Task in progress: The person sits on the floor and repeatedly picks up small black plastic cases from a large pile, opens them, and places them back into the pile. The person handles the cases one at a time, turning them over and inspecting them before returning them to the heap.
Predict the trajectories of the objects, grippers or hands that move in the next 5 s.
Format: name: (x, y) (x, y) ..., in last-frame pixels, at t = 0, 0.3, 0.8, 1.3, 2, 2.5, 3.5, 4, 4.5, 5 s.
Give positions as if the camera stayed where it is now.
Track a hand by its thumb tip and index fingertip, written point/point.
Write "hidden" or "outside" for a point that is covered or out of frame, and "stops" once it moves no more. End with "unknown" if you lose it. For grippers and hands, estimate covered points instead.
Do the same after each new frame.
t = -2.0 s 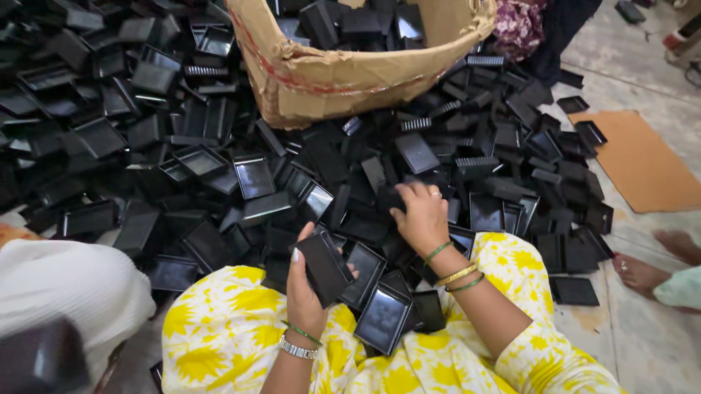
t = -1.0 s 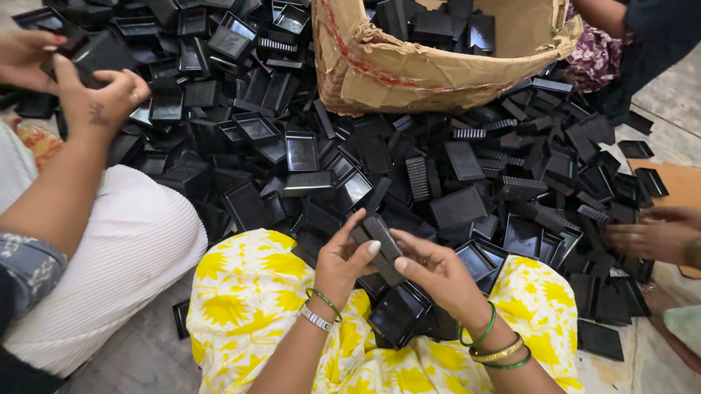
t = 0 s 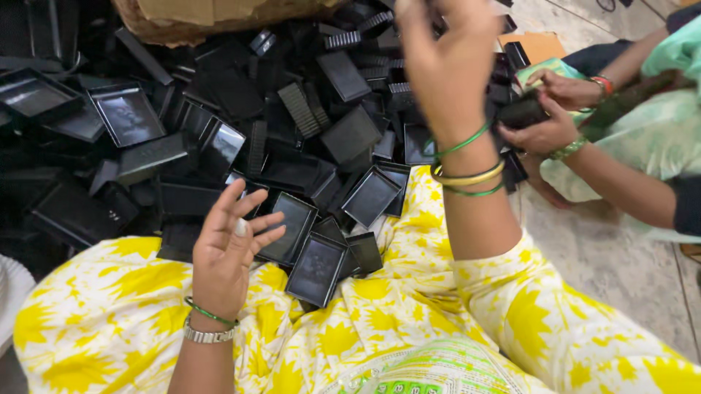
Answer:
black plastic case: (296, 172) (296, 172) (291, 175) (271, 217) (277, 218) hidden hidden hidden hidden hidden
black plastic case base: hidden hidden hidden hidden hidden hidden (190, 204) (215, 217) (225, 220) (243, 215)
black ribbed case lid: hidden hidden hidden hidden hidden hidden (291, 109) (245, 194) (249, 198) (265, 201)
left hand: (242, 221)/(242, 183) (236, 211)/(247, 183) (237, 207)/(247, 185) (246, 226)/(221, 179) (243, 221)/(238, 188) (210, 202)/(207, 163) (139, 212)/(164, 169) (209, 213)/(187, 169) (236, 227)/(220, 186) (252, 219)/(212, 173)
right hand: (406, 19)/(415, 14) (372, 156)/(334, 122) (296, 197)/(312, 162) (303, 243)/(285, 207) (286, 249)/(271, 204) outside (298, 119)/(298, 106) (266, 207)/(260, 187) (257, 240)/(250, 191) (273, 239)/(260, 181)

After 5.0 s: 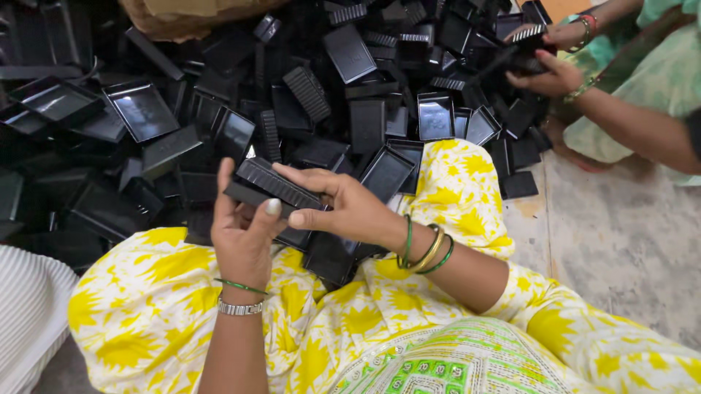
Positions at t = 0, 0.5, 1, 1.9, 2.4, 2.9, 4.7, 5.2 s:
large torn cardboard box: (197, 15) (197, 15) (197, 15) (197, 15) (197, 15) (197, 15) outside outside
black plastic case base: (261, 200) (271, 198) (269, 182) (319, 205) (351, 200) hidden hidden hidden
black ribbed case lid: (280, 184) (278, 187) (276, 172) (318, 196) (350, 190) hidden hidden hidden
left hand: (269, 203)/(228, 161) (275, 212)/(242, 160) (274, 198)/(234, 151) (320, 217)/(315, 184) (316, 216)/(307, 204) (230, 198)/(231, 188) (222, 32)/(211, 27) unknown
right hand: (291, 220)/(274, 165) (286, 235)/(276, 172) (302, 213)/(282, 162) (338, 219)/(324, 173) (360, 192)/(354, 164) unknown

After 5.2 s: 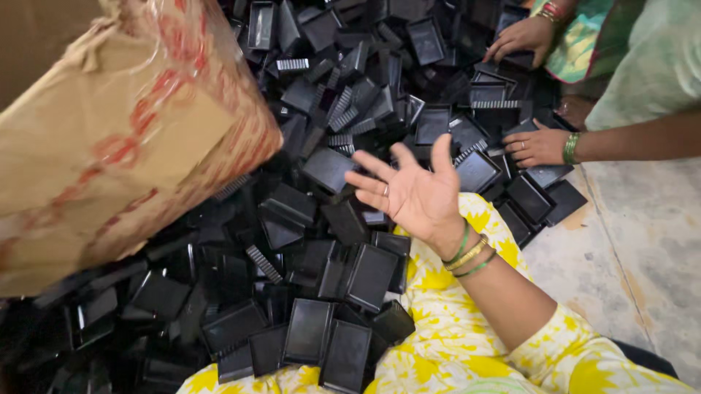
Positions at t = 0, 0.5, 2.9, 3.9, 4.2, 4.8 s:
large torn cardboard box: (97, 107) (97, 137) (128, 187) stops
right hand: (432, 146)/(390, 145) (202, 225)/(246, 144) (296, 108)/(295, 79) (286, 103)/(297, 72) unknown

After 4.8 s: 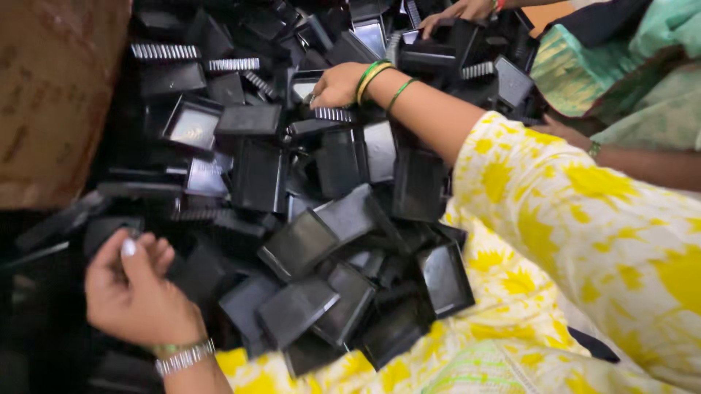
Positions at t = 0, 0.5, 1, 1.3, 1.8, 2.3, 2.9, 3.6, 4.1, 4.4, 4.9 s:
black plastic case base: hidden hidden (444, 203) (406, 307) (344, 273) (341, 257) (372, 288) (377, 297) hidden hidden hidden
black ribbed case lid: hidden hidden hidden hidden (411, 284) (369, 267) (412, 266) (385, 286) hidden hidden hidden
black ribbed case lid with lettering: hidden (404, 228) (404, 228) (404, 228) (404, 228) (404, 228) (404, 228) (404, 228) (404, 228) (389, 225) (460, 168)
left hand: (126, 241)/(123, 231) (125, 255)/(123, 245) (331, 309)/(325, 287) (391, 311)/(384, 295) (347, 270)/(314, 260) (363, 280)/(341, 264) (388, 299)/(334, 252) (377, 295)/(349, 268) unknown
right hand: (309, 112)/(310, 108) (405, 191)/(394, 158) (481, 205)/(477, 182) (435, 350)/(422, 278) (400, 316)/(394, 266) (376, 291)/(367, 233) (426, 290)/(390, 233) (426, 332)/(412, 270) (438, 200)/(432, 187) (357, 244)/(375, 183) (425, 188)/(459, 138)

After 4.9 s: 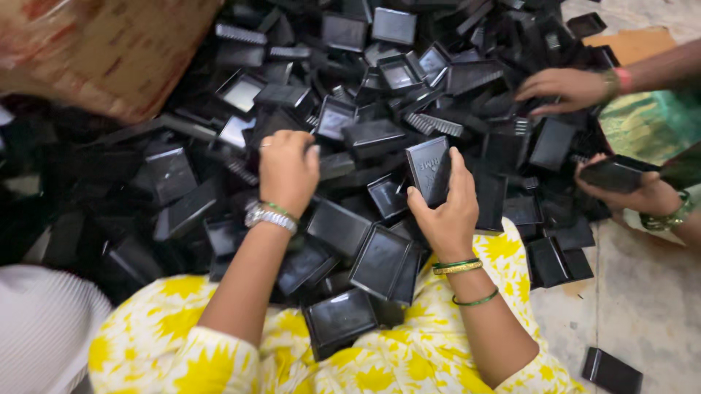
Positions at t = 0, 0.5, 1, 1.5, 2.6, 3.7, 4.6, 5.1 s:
black ribbed case lid with lettering: (429, 170) (453, 157) (484, 145) (457, 153) (419, 214) (322, 283) (341, 269) (352, 274)
black plastic case base: hidden hidden hidden (365, 163) (312, 186) (308, 281) (321, 284) (342, 277)
left hand: (315, 152)/(310, 140) (275, 152)/(257, 127) (359, 128)/(338, 116) (360, 184)/(352, 139) (321, 188)/(314, 171) (340, 307)/(298, 235) (328, 301)/(298, 241) (320, 284)/(307, 237)
right hand: (412, 192)/(453, 150) (421, 188)/(468, 149) (447, 185)/(496, 149) (428, 182)/(474, 146) (410, 233)/(439, 184) (349, 311)/(335, 258) (360, 305)/(345, 251) (351, 300)/(348, 254)

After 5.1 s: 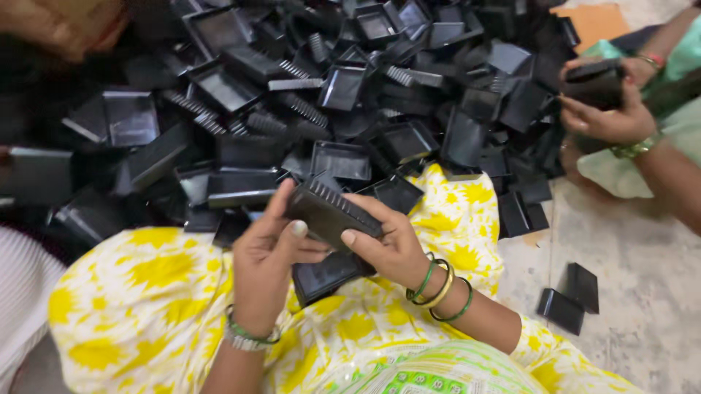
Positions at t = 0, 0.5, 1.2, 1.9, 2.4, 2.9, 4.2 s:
black plastic case base: hidden hidden (252, 199) (261, 219) (301, 231) (293, 233) hidden
black ribbed case lid: hidden hidden (331, 97) (332, 134) (318, 211) (307, 222) hidden
right hand: (338, 242)/(333, 199) (328, 137)/(339, 133) (328, 101)/(326, 89) (339, 152)/(344, 127) (336, 220)/(329, 194) (332, 255)/(316, 216) (361, 134)/(368, 133)

